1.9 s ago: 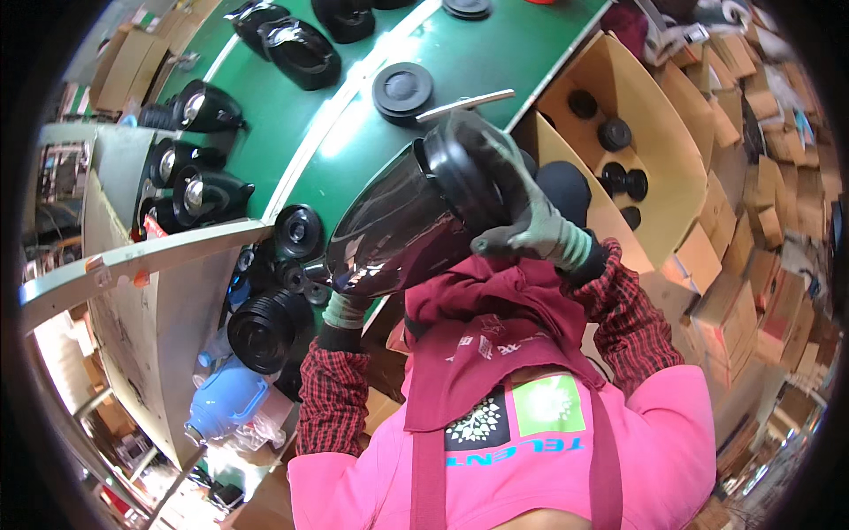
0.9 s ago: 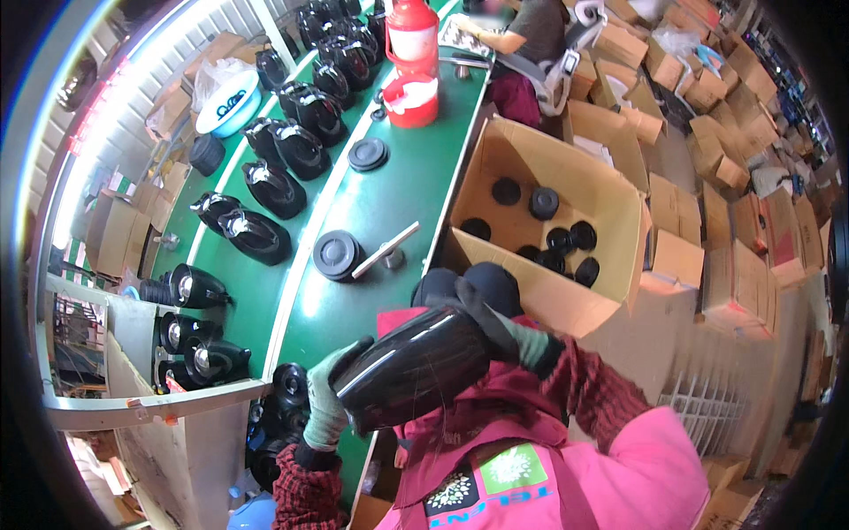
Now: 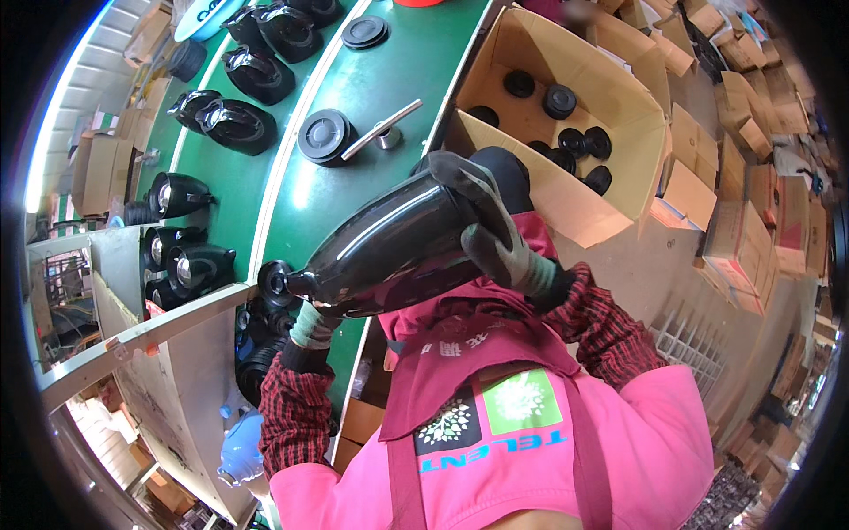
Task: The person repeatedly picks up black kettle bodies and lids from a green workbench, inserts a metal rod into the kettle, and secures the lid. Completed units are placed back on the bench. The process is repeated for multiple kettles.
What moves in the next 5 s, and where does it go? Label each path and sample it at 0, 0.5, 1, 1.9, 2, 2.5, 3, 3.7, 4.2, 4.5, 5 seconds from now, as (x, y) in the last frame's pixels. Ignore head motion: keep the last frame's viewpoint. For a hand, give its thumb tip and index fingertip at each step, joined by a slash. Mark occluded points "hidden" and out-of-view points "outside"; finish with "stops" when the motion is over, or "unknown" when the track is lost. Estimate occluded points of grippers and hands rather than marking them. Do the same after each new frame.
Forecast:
black kettle body: (391, 249) (467, 205) (487, 245) (472, 252) (472, 254) (465, 268) stops
round black lid: (467, 215) hidden hidden (463, 230) (463, 226) (454, 234) stops
metal T-handle rod tool: (382, 130) (382, 130) (382, 130) (382, 130) (382, 130) (453, 183) (461, 202) (434, 219) (417, 229) (451, 223) (455, 237)
left hand: (340, 279)/(341, 252) (426, 265)/(381, 200) (490, 292)/(463, 257) (482, 279)/(446, 210) (483, 276)/(451, 212) (425, 175)/(416, 142) (445, 206)/(448, 193) (409, 185)/(400, 185) (414, 242)/(416, 215) (432, 246)/(444, 214) (457, 227)/(477, 216)
right hand: (470, 212)/(444, 162) (487, 202)/(483, 174) (499, 215)/(465, 210) (465, 219)/(450, 189) (453, 167)/(443, 140) (468, 177)/(456, 160) (489, 130)/(465, 143) (418, 185)/(406, 175) (418, 216)/(436, 192) (481, 233)/(492, 233) (437, 256)/(437, 268)

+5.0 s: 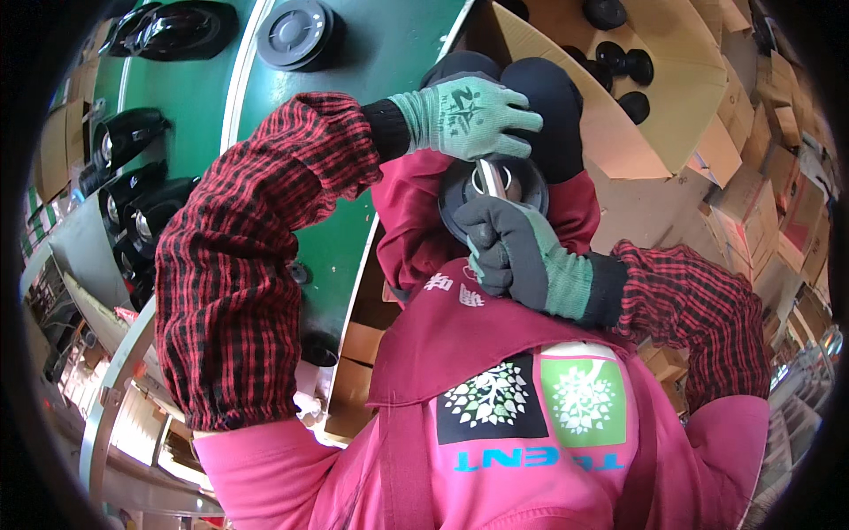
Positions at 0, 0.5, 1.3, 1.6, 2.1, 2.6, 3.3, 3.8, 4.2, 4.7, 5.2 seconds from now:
black kettle body: (484, 223) (484, 223) (484, 223) (484, 223) (453, 199) (168, 100) (177, 78) stops
round black lid: (491, 199) (491, 199) (491, 199) (491, 199) (403, 171) hidden hidden hidden hidden hidden hidden
metal T-handle rod tool: (491, 178) (495, 146) (413, 161) (451, 136) outside stops
black kettle body: (129, 135) (129, 135) (129, 135) (129, 135) (129, 135) (122, 129) (93, 192) (369, 173) (435, 217) (378, 226) (360, 202)
round black lid: (292, 33) (292, 33) (292, 33) (292, 33) (292, 33) (292, 33) (292, 33) (292, 33) (292, 33) (298, 28) (345, 160)
left hand: (491, 161)/(520, 150) (462, 113)/(457, 123) (421, 177)/(401, 156) (449, 163)/(430, 124) (424, 219)/(378, 168) (144, 118)/(128, 134) (119, 211)/(105, 219) (325, 273)/(272, 214) (381, 246)/(361, 202) (375, 275)/(374, 251) (374, 248)/(369, 217)
right hand: (471, 211)/(469, 227) (446, 92)/(423, 70) (383, 114)/(392, 101) (431, 84)/(447, 82) outside (196, 88)/(196, 56) (200, 95)/(133, 73) (432, 168)/(422, 105) (488, 151)/(479, 163) (293, 60)/outside (384, 218)/(301, 81)

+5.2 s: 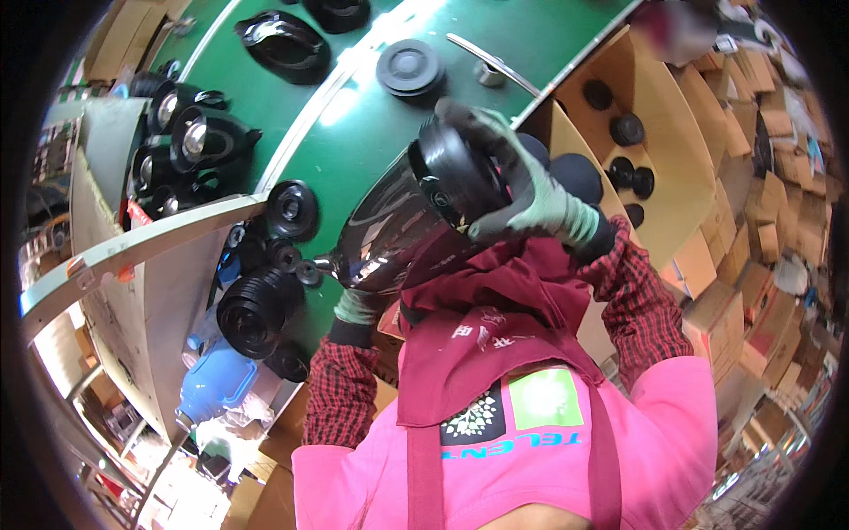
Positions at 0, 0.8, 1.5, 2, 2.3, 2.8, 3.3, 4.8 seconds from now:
black kettle body: (398, 228) (438, 275) (461, 272) (498, 248) (466, 284) (515, 247) (512, 259) (592, 260)
round black lid: (462, 172) (537, 297) (576, 311) (607, 251) (590, 321) (616, 261) (589, 263) hidden
left hand: (402, 270)/(403, 243) (426, 289)/(435, 256) (425, 287)/(435, 253) (404, 264)/(407, 229) (443, 285)/(457, 253) (440, 248)/(436, 205) (460, 242)/(467, 191) (509, 321)/(534, 281)
right hand: (466, 227)/(453, 104) (511, 348)/(530, 268) (544, 360)/(580, 269) (606, 232)/(585, 180) (561, 346)/(581, 266) (610, 235)/(580, 184) (592, 201)/(549, 175) (626, 238)/(622, 209)

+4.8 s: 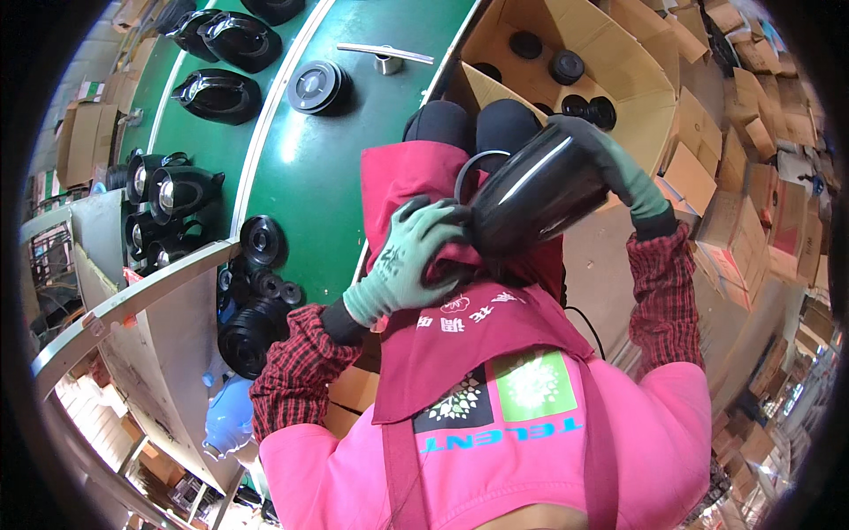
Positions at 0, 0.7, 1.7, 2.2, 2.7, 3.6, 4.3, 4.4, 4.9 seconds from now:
metal T-handle rod tool: (386, 56) (433, 77) (471, 136) (450, 146) (479, 135) (473, 153) (458, 132) (456, 128) (475, 160)
black kettle body: (537, 192) (475, 224) (465, 235) (465, 235) (465, 235) (465, 235) (465, 235) (465, 235) (478, 213)
round black lid: hidden (467, 171) (459, 189) (459, 189) (459, 189) (459, 189) (459, 189) (459, 189) (476, 177)
left hand: (463, 279)/(467, 228) (455, 215)/(420, 141) (449, 145)/(451, 133) (470, 95)/(461, 84) (466, 148)/(472, 121) (452, 125)/(469, 88) (549, 202)/(546, 172) (549, 205)/(545, 176) (501, 202)/(479, 123)
right hand: (567, 158)/(550, 130) (458, 93)/(452, 86) (493, 120)/(467, 98) (467, 106)/(464, 94) (494, 80)/(472, 86) (516, 176)/(487, 165) (417, 144)/(424, 152) (419, 139)/(436, 148) (433, 91)/(433, 97)

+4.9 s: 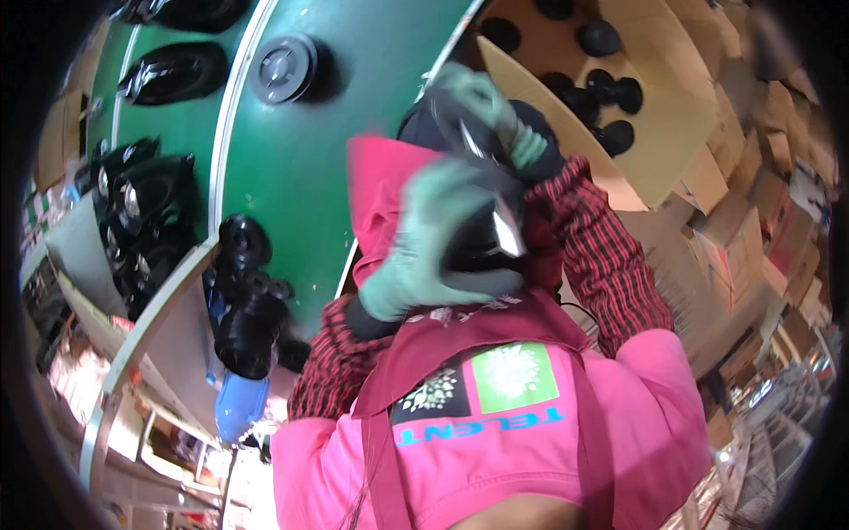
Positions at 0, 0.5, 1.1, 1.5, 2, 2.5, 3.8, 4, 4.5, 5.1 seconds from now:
black kettle body: (175, 73) (175, 73) (160, 65) (126, 75) (123, 62) stops
metal T-handle rod tool: (484, 179) (381, 4) (377, 10) stops
black kettle body: (480, 249) (445, 258) (232, 100) (184, 62) (181, 44) stops
round black lid: (483, 205) (431, 203) hidden hidden hidden hidden hidden hidden hidden hidden
black kettle body: (151, 192) (151, 192) (151, 192) (151, 197) (150, 203) (307, 198) (307, 252) (299, 277) (356, 296) (383, 306)
round black lid: (284, 69) (284, 69) (284, 69) (284, 69) (284, 69) (284, 69) (284, 104) (328, 284) (438, 286) (489, 285)
left hand: (509, 278)/(502, 192) (437, 295)/(379, 238) (178, 76)/(147, 59) (133, 83)/(121, 68) (181, 198)/(165, 195) (291, 279)/(256, 240) (310, 287)/(306, 254) (311, 300)/(299, 259) (299, 297)/(281, 253) (322, 311)/(310, 266)
right hand: (440, 75)/(438, 78) (397, 23)/(422, 11) (237, 117)/(244, 102) (184, 78)/(206, 60) (211, 148)/(176, 104) (370, 185)/(361, 146) (299, 155)/(292, 32) (384, 322)/(315, 200) (431, 262)/(392, 198) (465, 219)/(439, 172)

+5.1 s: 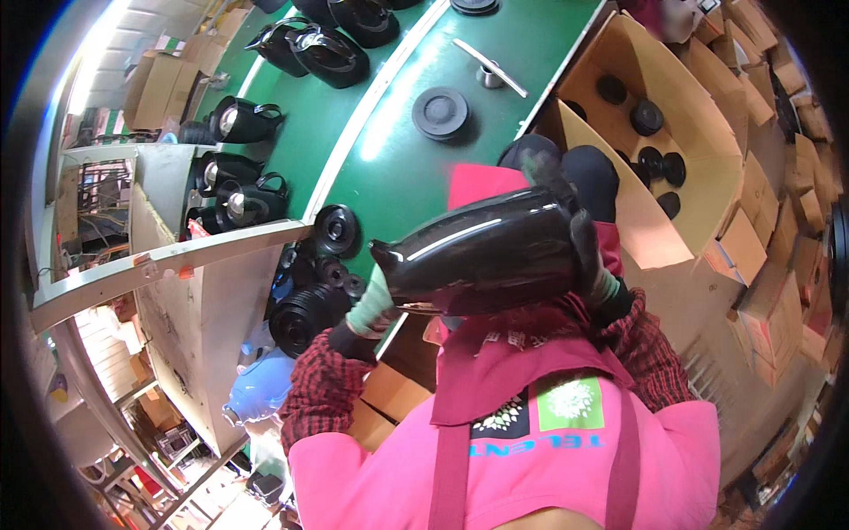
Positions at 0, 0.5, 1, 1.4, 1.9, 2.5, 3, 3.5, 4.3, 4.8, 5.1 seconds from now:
metal T-handle rod tool: (490, 69) (490, 69) (490, 69) (490, 69) (490, 69) (504, 64) (576, 167) (566, 173) (562, 194) (489, 214) (496, 205)
black kettle body: (484, 254) (486, 236) (511, 251) (551, 237) (588, 227) (561, 232) (569, 251) stops
round black lid: (574, 238) (568, 209) (592, 241) (586, 229) (579, 215) (569, 198) (584, 204) stops
left hand: (428, 251)/(424, 220) (427, 221)/(424, 179) (452, 240)/(452, 203) (551, 305)/(539, 246) (544, 308)/(539, 267) (555, 262)/(536, 184) (571, 189)/(546, 190) (552, 182)/(538, 179) (540, 136)/(550, 94) (504, 207)/(489, 204) (493, 216)/(492, 194)
right hand: (557, 195)/(539, 166) (558, 160)/(510, 164) (560, 200)/(535, 173) (582, 206)/(542, 196) (638, 184)/(609, 165) (498, 80)/(513, 66) (578, 181)/(560, 159) (602, 116)/(583, 134) (532, 171)/(521, 143) (472, 191)/(458, 172) (487, 181)/(497, 175)

